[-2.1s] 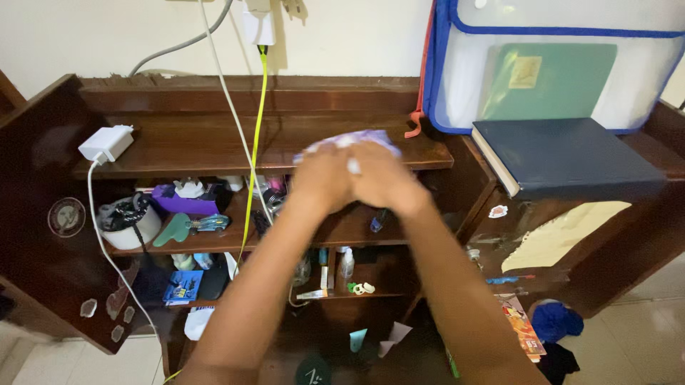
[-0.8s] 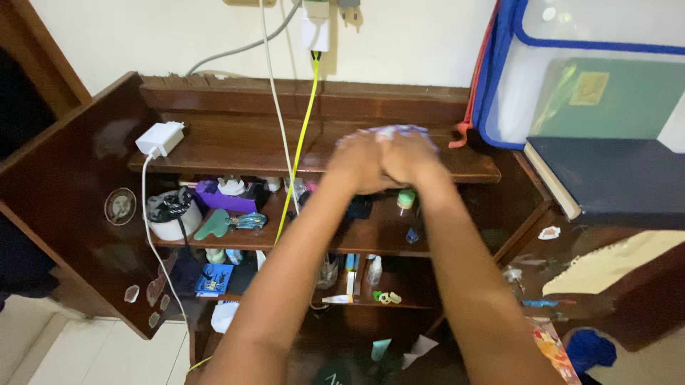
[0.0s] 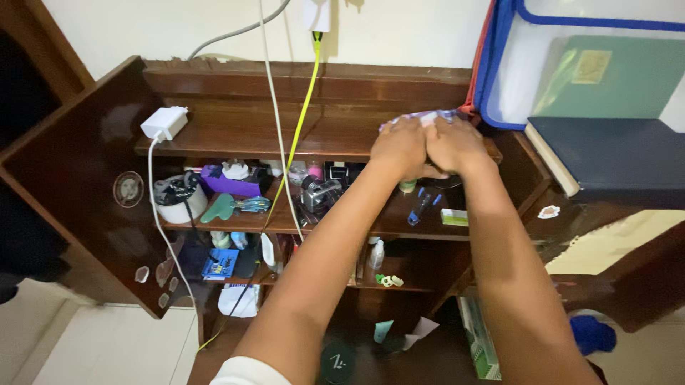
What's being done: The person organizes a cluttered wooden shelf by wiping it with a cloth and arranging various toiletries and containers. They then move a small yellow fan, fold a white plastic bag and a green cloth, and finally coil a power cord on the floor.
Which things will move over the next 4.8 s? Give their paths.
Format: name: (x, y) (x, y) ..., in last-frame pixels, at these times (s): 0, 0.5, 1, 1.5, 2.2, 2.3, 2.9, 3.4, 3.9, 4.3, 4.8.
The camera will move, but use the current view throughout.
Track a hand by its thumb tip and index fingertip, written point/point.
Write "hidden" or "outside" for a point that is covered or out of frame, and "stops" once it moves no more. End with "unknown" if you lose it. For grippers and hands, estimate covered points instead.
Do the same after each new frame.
purple and white plaid cloth: (428, 119) (327, 170) (313, 324) (300, 313) (279, 344) (279, 344) (282, 361) (348, 358) (330, 352) (358, 369) (346, 363)
black bottle with teal label: (393, 344) (389, 338) (386, 332) (384, 327) (364, 317) (361, 313) (369, 349) outside (364, 355) (370, 305) (357, 303)
left hand: (425, 159)/(414, 126) (334, 197)/(334, 192) (309, 331)/(306, 324) (310, 340)/(297, 314) (358, 355)/(358, 326) (329, 333)/(336, 319) (280, 379)/(277, 352) outside/(345, 340) (320, 355)/(331, 339) (342, 350)/(364, 338) (336, 342)/(358, 332)
right hand: (428, 124)/(433, 124) (342, 191)/(325, 169) (372, 317)/(369, 299) (390, 333)/(391, 313) (366, 326)/(357, 289) (365, 321)/(360, 289) (367, 362)/(367, 332) (364, 384)/(353, 360) (364, 360)/(357, 335) (373, 289)/(363, 280) (358, 288)/(350, 277)

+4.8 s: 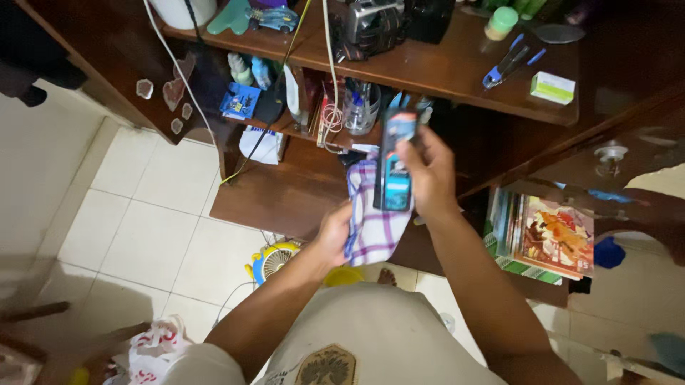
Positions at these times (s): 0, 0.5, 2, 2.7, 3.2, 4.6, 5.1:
purple and white plaid cloth: (371, 216) (380, 141) outside outside outside (423, 183) (389, 185)
black bottle with teal label: (397, 160) (404, 141) outside outside outside hidden hidden
light blue tube: (410, 180) (410, 180) (410, 180) (410, 180) (410, 180) hidden (392, 241)
left hand: (362, 193)/(386, 189) (386, 173)/(386, 156) outside outside outside (407, 228)/(423, 189) (384, 207)/(379, 168)
right hand: (400, 145)/(394, 131) (417, 143)/(406, 123) outside outside outside (441, 179)/(427, 166) (426, 164)/(410, 149)

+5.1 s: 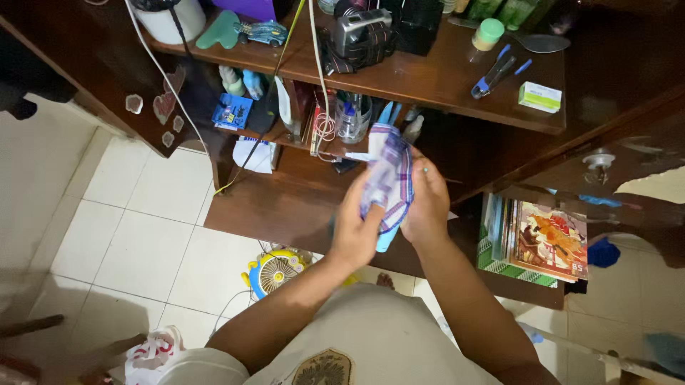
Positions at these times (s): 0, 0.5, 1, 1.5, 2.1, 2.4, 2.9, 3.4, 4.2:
purple and white plaid cloth: (387, 176) (363, 174) (336, 167) (318, 172) (326, 167) (352, 163) outside outside outside
light blue tube: (386, 237) (381, 209) (373, 172) (392, 179) (377, 183) (468, 127) outside outside outside
left hand: (379, 203)/(375, 166) (383, 204)/(376, 172) (351, 169)/(346, 159) (330, 188)/(326, 181) (321, 167)/(324, 155) (342, 164)/(348, 143) outside outside outside
right hand: (419, 163)/(403, 148) (394, 157)/(388, 157) (372, 200)/(377, 170) (401, 198)/(397, 184) (391, 206)/(384, 191) (445, 154)/(454, 132) outside outside outside

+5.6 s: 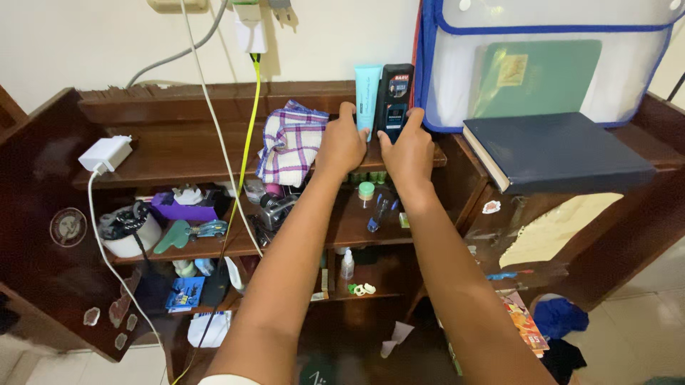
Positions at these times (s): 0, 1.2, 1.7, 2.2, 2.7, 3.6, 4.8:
purple and white plaid cloth: (290, 144) hidden hidden (337, 273) (303, 376) (297, 382) (276, 194)
black bottle with teal label: (395, 102) hidden hidden hidden hidden hidden (396, 144)
light blue tube: (366, 99) hidden hidden hidden hidden hidden (369, 149)
small lilac tube with yellow cap: (386, 349) (386, 349) outside outside outside outside (347, 153)
left hand: (366, 130)/(353, 110) (323, 376)/(324, 371) unknown
right hand: (380, 134)/(410, 114) (401, 381)/(403, 357) outside/(400, 377) outside/(368, 374) outside (364, 375)/(354, 364) (379, 177)/(391, 166)

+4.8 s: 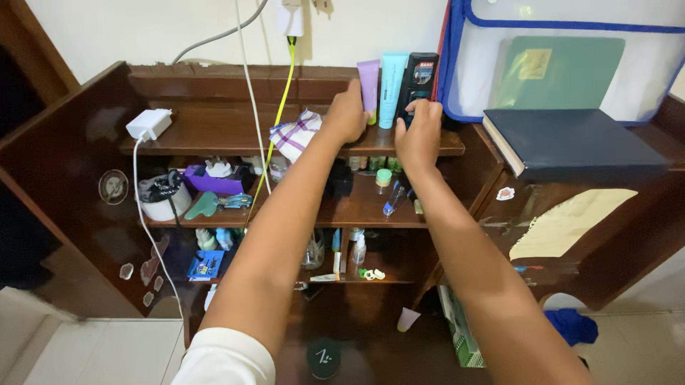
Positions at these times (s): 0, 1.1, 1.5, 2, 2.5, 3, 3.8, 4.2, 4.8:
purple and white plaid cloth: (296, 135) (333, 172) (333, 326) (348, 335) (334, 350) (292, 329) (351, 350) stops
black bottle with teal label: (418, 86) hidden hidden hidden hidden hidden (454, 97) stops
small lilac tube with yellow cap: (369, 90) hidden hidden hidden hidden hidden hidden (406, 91) (406, 91)
large lilac tube with yellow cap: (407, 319) (407, 319) (404, 334) (373, 373) (382, 369) (406, 336) (401, 121) (378, 87) (383, 90)
left hand: (370, 113)/(360, 94) (310, 192)/(322, 173) (341, 335)/(337, 309) (338, 359)/(346, 328) (329, 358)/(348, 338) (287, 352)/(285, 334) (394, 160)/(387, 124) (378, 114)/(371, 88) (375, 121)/(366, 95)
right hand: (399, 120)/(412, 108) (430, 322)/(445, 304) (404, 345)/(403, 337) (382, 378)/(375, 381) (391, 377)/outside (414, 345)/(404, 340) (401, 152)/(402, 130) (390, 133)/(390, 121) (391, 134)/(383, 121)

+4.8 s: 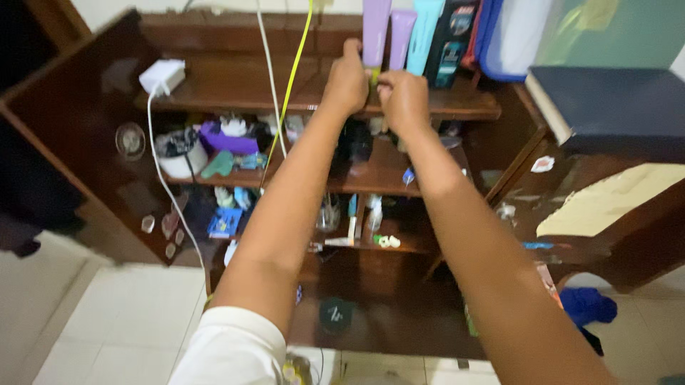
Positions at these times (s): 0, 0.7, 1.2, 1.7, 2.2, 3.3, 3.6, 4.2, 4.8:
purple and white plaid cloth: (299, 293) (274, 288) (288, 293) (303, 299) (294, 284) (290, 258) (308, 248) (322, 257) (326, 294)
round jar with dark green lid: (335, 315) (338, 305) (338, 312) (334, 310) (329, 308) (336, 272) (345, 259) (363, 262) (357, 266)
left hand: (366, 72)/(357, 41) (295, 320)/(289, 294) (301, 308)/(297, 301) (337, 327)/(334, 296) (342, 321)/(331, 285) (336, 271)/(337, 253) (337, 257)/(338, 240) (323, 245)/(339, 237) (324, 279)/(330, 276)
right hand: (379, 87)/(370, 72) (339, 333)/(348, 286) (335, 333)/(350, 294) (319, 327)/(322, 284) (318, 322)/(325, 275) (327, 289)/(338, 249) (337, 277)/(352, 235) (354, 290)/(377, 238) (354, 293)/(377, 241)

